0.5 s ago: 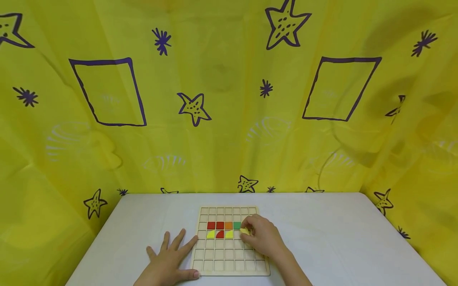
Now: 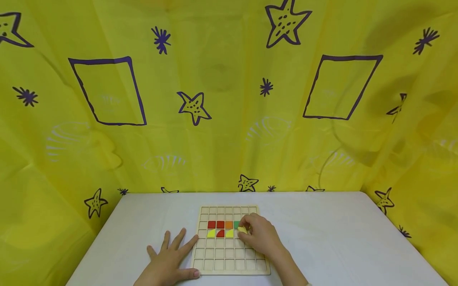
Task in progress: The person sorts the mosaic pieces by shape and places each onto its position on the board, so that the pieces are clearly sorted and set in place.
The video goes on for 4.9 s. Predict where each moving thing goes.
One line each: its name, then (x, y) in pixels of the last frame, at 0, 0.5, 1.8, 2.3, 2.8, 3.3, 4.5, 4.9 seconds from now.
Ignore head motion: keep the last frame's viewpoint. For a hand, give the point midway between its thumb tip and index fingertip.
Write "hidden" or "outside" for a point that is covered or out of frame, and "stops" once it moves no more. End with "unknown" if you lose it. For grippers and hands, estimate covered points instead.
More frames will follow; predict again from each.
right hand: (243, 233) (240, 233) (243, 239) (243, 238) (243, 239) (243, 237) (263, 222) (270, 221)

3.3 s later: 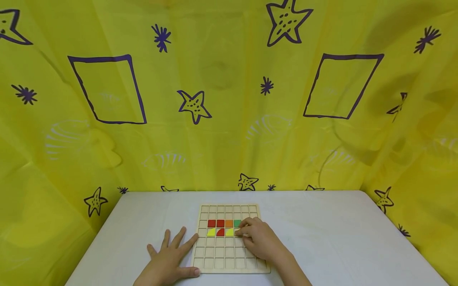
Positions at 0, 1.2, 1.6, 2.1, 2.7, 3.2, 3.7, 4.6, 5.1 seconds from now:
yellow quarter-circle mosaic piece: hidden (270, 248) (270, 248) (270, 249) (271, 237) (271, 234) stops
right hand: (243, 236) (263, 221) (270, 220) (272, 241) (274, 236) (273, 237) (272, 238) (269, 236) (268, 236)

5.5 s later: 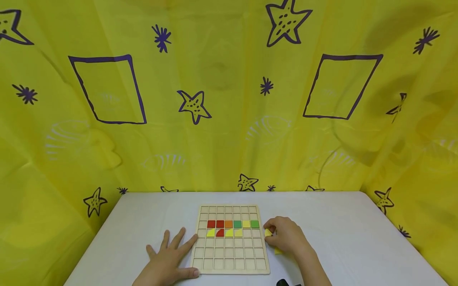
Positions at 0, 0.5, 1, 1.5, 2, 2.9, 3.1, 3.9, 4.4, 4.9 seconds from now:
yellow quarter-circle mosaic piece: (268, 233) (268, 232) (269, 234) (268, 230) (264, 228) (260, 226) (258, 227) (249, 231) stops
right hand: (268, 236) (269, 236) (271, 238) (268, 233) (266, 230) (263, 226) (261, 226) (253, 231) stops

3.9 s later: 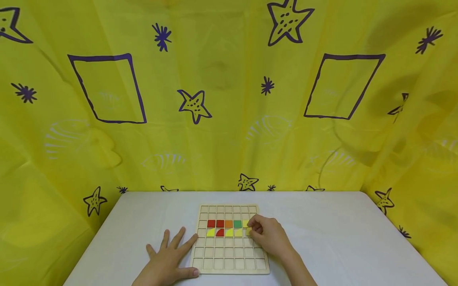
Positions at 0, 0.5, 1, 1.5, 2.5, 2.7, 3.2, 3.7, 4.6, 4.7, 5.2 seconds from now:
right hand: (253, 231) (252, 233) (251, 234) (250, 234) (250, 235) (250, 236) (253, 233) (260, 230) (273, 233) (274, 235) (277, 242)

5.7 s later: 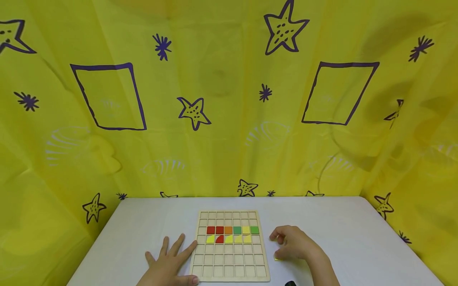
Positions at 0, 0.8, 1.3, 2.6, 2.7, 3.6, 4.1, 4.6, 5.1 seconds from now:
yellow quarter-circle mosaic piece: (277, 257) (270, 243) (271, 241) (268, 235) (269, 235) (269, 233) (269, 232) (265, 233) (260, 234)
right hand: (278, 251) (273, 242) (272, 245) (272, 237) (272, 237) (270, 235) (271, 234) (266, 235) (259, 237)

